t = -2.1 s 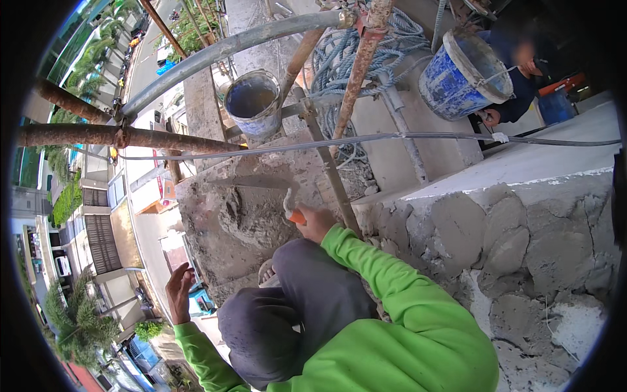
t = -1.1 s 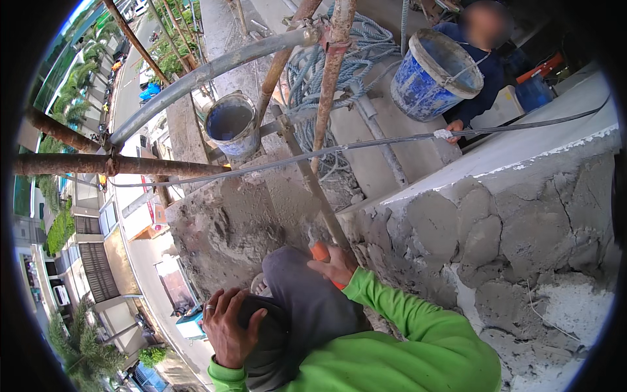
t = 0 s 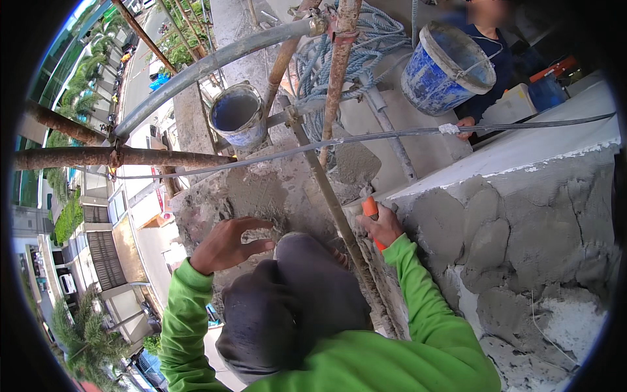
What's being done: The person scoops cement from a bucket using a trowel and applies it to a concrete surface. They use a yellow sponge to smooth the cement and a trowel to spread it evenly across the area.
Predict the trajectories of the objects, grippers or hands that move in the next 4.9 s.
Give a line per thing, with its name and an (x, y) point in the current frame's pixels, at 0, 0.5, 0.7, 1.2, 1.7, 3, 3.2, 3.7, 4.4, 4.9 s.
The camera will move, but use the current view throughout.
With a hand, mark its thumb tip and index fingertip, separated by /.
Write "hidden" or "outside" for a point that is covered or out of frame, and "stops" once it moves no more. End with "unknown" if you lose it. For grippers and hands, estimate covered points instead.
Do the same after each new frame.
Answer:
trowel with orange handle: (364, 190) (362, 206) (358, 217) hidden hidden (364, 226) (367, 221) (350, 170) (351, 178) (328, 187)
small wooden sticks: hidden hidden hidden (463, 134) (462, 141) (416, 128) (363, 162) (317, 218) hidden hidden
small grey stone: hidden hidden hidden (458, 133) hidden (402, 116) (354, 140) (322, 199) (337, 198) (324, 206)
left hand: (272, 246)/(268, 226) (415, 141)/(409, 129) (440, 137)/(429, 126) (463, 145)/(446, 124) (458, 130)/(454, 137) (411, 123)/(412, 124) (363, 148)/(364, 147) (328, 209)/(328, 200) (319, 220)/(322, 200) (325, 220)/(324, 196)
right hand: (359, 218)/(367, 216) (358, 230)/(370, 221) (352, 235)/(363, 225) (350, 240)/(359, 234) (348, 240)/(355, 232) (358, 245)/(368, 241) (361, 239)/(373, 237) (336, 198)/(343, 193) (342, 188)/(342, 192) (332, 196)/(322, 199)

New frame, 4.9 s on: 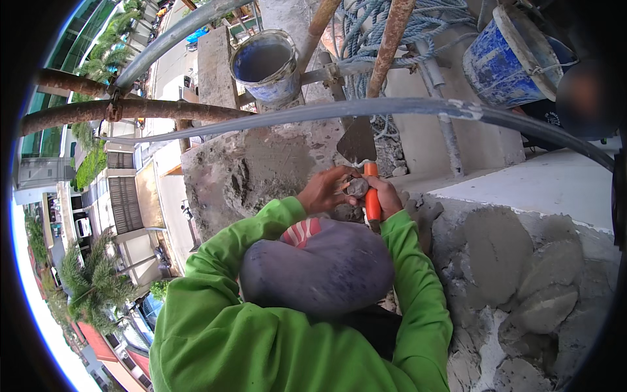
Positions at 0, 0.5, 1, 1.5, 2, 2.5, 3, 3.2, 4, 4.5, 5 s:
trowel with orange handle: (365, 165) (370, 158) (353, 155) (346, 156) (361, 146) (352, 146) (343, 152) (358, 139) (366, 112) (274, 42) (266, 58)
small grey stone: (357, 187) (307, 146) hidden hidden hidden hidden hidden hidden hidden hidden hidden
left hand: (355, 205)/(358, 176) (318, 159)/(311, 143) (318, 157)/(320, 143) (317, 156)/(316, 146) (316, 156)/(314, 146) (314, 157)/(312, 147) (315, 153)/(313, 145) (313, 156)/(311, 149) (313, 160)/(310, 143) (311, 169)/(310, 156) (302, 182)/(301, 166)
right hand: (368, 176)/(355, 177) (362, 181)/(368, 179) (355, 172)/(356, 174) (347, 168)/(353, 171) (349, 165)/(354, 169) (346, 162)/(353, 168) (346, 163)/(354, 168) (346, 157)/(352, 164) (362, 144)/(374, 129) (292, 43)/(295, 38) (277, 53)/(280, 52)

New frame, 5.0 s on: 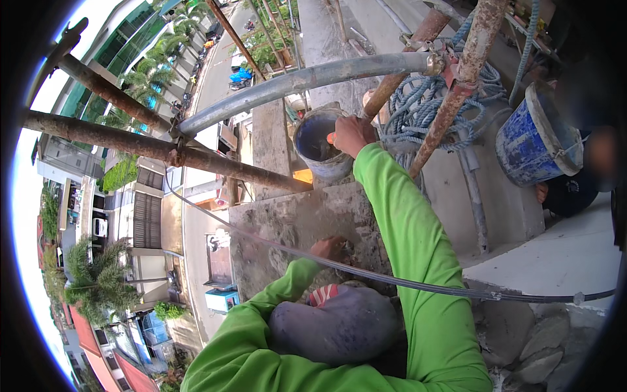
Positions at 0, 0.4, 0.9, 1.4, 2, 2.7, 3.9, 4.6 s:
trowel with orange handle: (327, 139) (328, 141) (324, 124) (410, 161) (407, 234) (388, 227) (391, 236) (386, 236)
left hand: (345, 255)/(345, 240) (348, 256)/(348, 241) (348, 253)/(347, 239) (350, 236)/(351, 226) (367, 233)/(368, 220) (362, 231)/(361, 220) stops
right hand: (338, 136)/(341, 135) (338, 142)/(346, 140) (342, 132)/(343, 129) (433, 195)/(426, 190) (389, 259)/(397, 253) (376, 259)/(380, 256) (391, 245)/(392, 249) (387, 245)/(390, 251)

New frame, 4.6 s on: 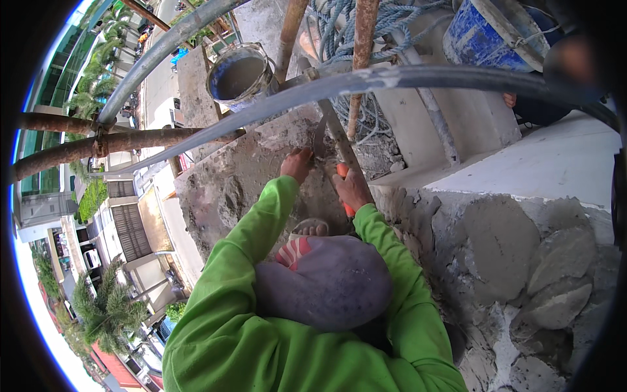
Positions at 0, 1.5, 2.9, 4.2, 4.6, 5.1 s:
trowel with orange handle: (335, 163) (369, 188) (375, 172) stops
left hand: (312, 166)/(309, 154) (256, 72)/(261, 64) (250, 73)/(250, 68) (250, 78)/(251, 69) stops
right hand: (338, 171)/(344, 178) (368, 183)/(370, 187) stops

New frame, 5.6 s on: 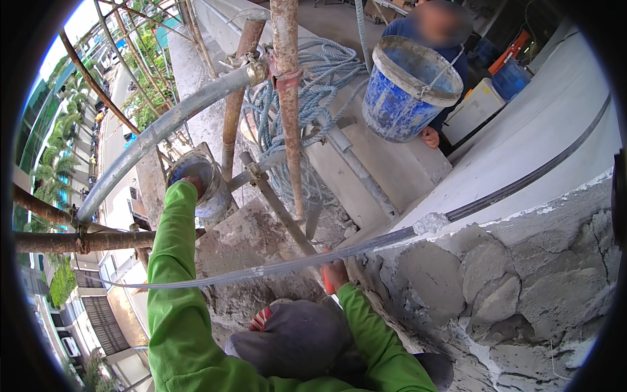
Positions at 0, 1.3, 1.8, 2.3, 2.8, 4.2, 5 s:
trowel with orange handle: (321, 249) (329, 256) (332, 252) (333, 247) (320, 246) (301, 244) (296, 244)
small wooden sticks: hidden (240, 220) (269, 256) hidden hidden hidden hidden
left hand: (203, 188)/(202, 176) (255, 215)/(257, 200) (285, 249)/(284, 237) (271, 247)/(270, 232) (274, 254)/(274, 242) (274, 250)/(273, 244) (261, 255)/(257, 246)
right hand: (318, 258)/(323, 261) (324, 257)/(327, 262) (322, 256)/(323, 260) (323, 255)/(327, 258) (315, 262)/(317, 258) (301, 256)/(306, 258) (299, 253)/(303, 255)

